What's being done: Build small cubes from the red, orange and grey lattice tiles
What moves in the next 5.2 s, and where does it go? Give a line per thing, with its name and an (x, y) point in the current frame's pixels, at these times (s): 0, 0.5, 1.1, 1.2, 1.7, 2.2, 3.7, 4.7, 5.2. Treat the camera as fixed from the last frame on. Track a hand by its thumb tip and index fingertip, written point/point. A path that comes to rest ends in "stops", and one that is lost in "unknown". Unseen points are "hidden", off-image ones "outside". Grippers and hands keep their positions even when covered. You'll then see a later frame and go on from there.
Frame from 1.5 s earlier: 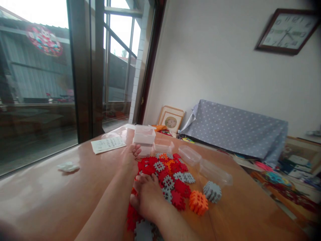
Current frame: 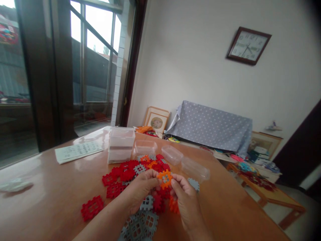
orange lattice tile: (165, 179) (166, 178) (163, 199) (163, 200) (181, 192) (180, 197) (177, 197) (177, 197) hidden
orange lattice tile: (100, 212) (100, 212) (100, 212) (100, 212) (100, 212) (100, 212) (127, 197) (161, 181) (176, 185)
left hand: (162, 181)/(160, 181) (163, 180)/(161, 179) (162, 190)/(163, 181) (163, 188)/(163, 180) (159, 176)/(158, 176) (158, 174)/(156, 175) (139, 159)/(138, 162) (161, 177)/(157, 184) (166, 181)/(165, 190)
right hand: (173, 180)/(170, 178) (174, 181)/(171, 183) (167, 210)/(163, 184) (168, 211)/(163, 187) (183, 202)/(182, 189) (182, 207)/(182, 191) (138, 200)/(138, 203) (169, 188)/(173, 171) (176, 194)/(176, 177)

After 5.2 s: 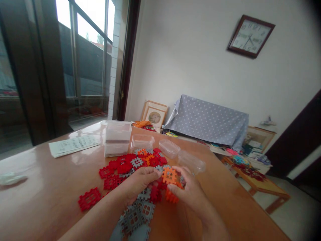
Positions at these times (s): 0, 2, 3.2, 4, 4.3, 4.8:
orange lattice tile: (171, 177) (175, 186) stops
right hand: (171, 185)/(172, 169) (178, 181)/(177, 191) (179, 172)/(178, 170) (152, 166)/(149, 159) (146, 164)/(146, 155) (149, 162)/(147, 156)

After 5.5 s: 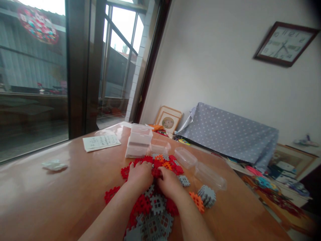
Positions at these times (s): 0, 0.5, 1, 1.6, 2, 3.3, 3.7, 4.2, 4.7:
orange lattice tile: (167, 166) (167, 172) (181, 178) (185, 198) (199, 195) (200, 203) stops
left hand: (149, 174)/(151, 170) (160, 170)/(162, 170) (178, 178)/(175, 179) (185, 188)/(185, 190) (184, 181)/(182, 183) (156, 160)/(155, 159) (157, 163)/(158, 165) (160, 166)/(159, 169) (161, 160)/(160, 162)
right hand: (160, 179)/(157, 172) (175, 174)/(175, 167) (188, 187)/(187, 178) (190, 211)/(188, 188) (207, 206)/(204, 190) (215, 193)/(208, 195) (220, 193)/(213, 195) (219, 193)/(212, 197) (220, 192)/(212, 194)

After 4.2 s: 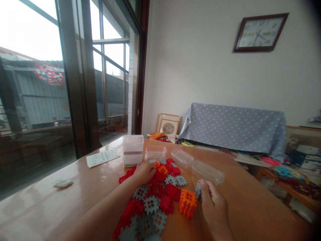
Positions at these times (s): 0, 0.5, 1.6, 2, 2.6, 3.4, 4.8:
orange lattice tile: (157, 164) hidden (177, 172) (191, 180) (187, 184) (190, 193) (189, 195)
left hand: (154, 170)/(153, 173) (156, 164)/(156, 166) (175, 174)/(174, 165) (193, 187)/(186, 181) (184, 186)/(180, 186) (182, 181)/(181, 186) (183, 193)/(184, 193)
right hand: (202, 185)/(199, 190) (203, 184)/(200, 188) (197, 185)/(194, 179) (198, 184)/(192, 186) (188, 195)/(192, 177) (194, 202)/(194, 189) (197, 206)/(200, 208)

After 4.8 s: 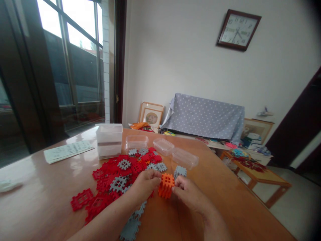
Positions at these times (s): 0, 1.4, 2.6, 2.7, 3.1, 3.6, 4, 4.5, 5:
orange lattice tile: hidden hidden hidden hidden (152, 149) (163, 162) (166, 170) (170, 174) (167, 178)
left hand: (162, 180)/(163, 180) (140, 160)/(141, 162) (148, 161)/(145, 161) (148, 159)/(145, 160) (149, 148)/(148, 154) (161, 165)/(158, 159) (165, 170)/(163, 164) (160, 170)/(161, 166) (161, 176)/(162, 175)
right hand: (175, 189)/(176, 190) (182, 168)/(181, 177) (182, 168)/(180, 175) (182, 168)/(180, 175) (183, 167)/(180, 174) (180, 170)/(178, 168) (172, 180)/(173, 164) (174, 181)/(173, 170) (173, 186)/(172, 172)

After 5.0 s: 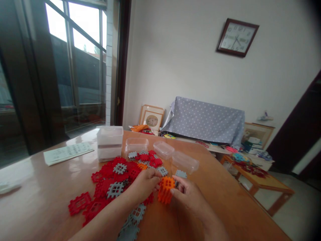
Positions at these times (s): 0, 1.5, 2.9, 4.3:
orange lattice tile: (143, 167) hidden hidden (132, 163)
left hand: (161, 180)/(162, 180) (145, 168)/(144, 163) (144, 171)/(144, 165) (130, 159)/(135, 160)
right hand: (173, 190)/(172, 176) (184, 173)/(179, 173) stops

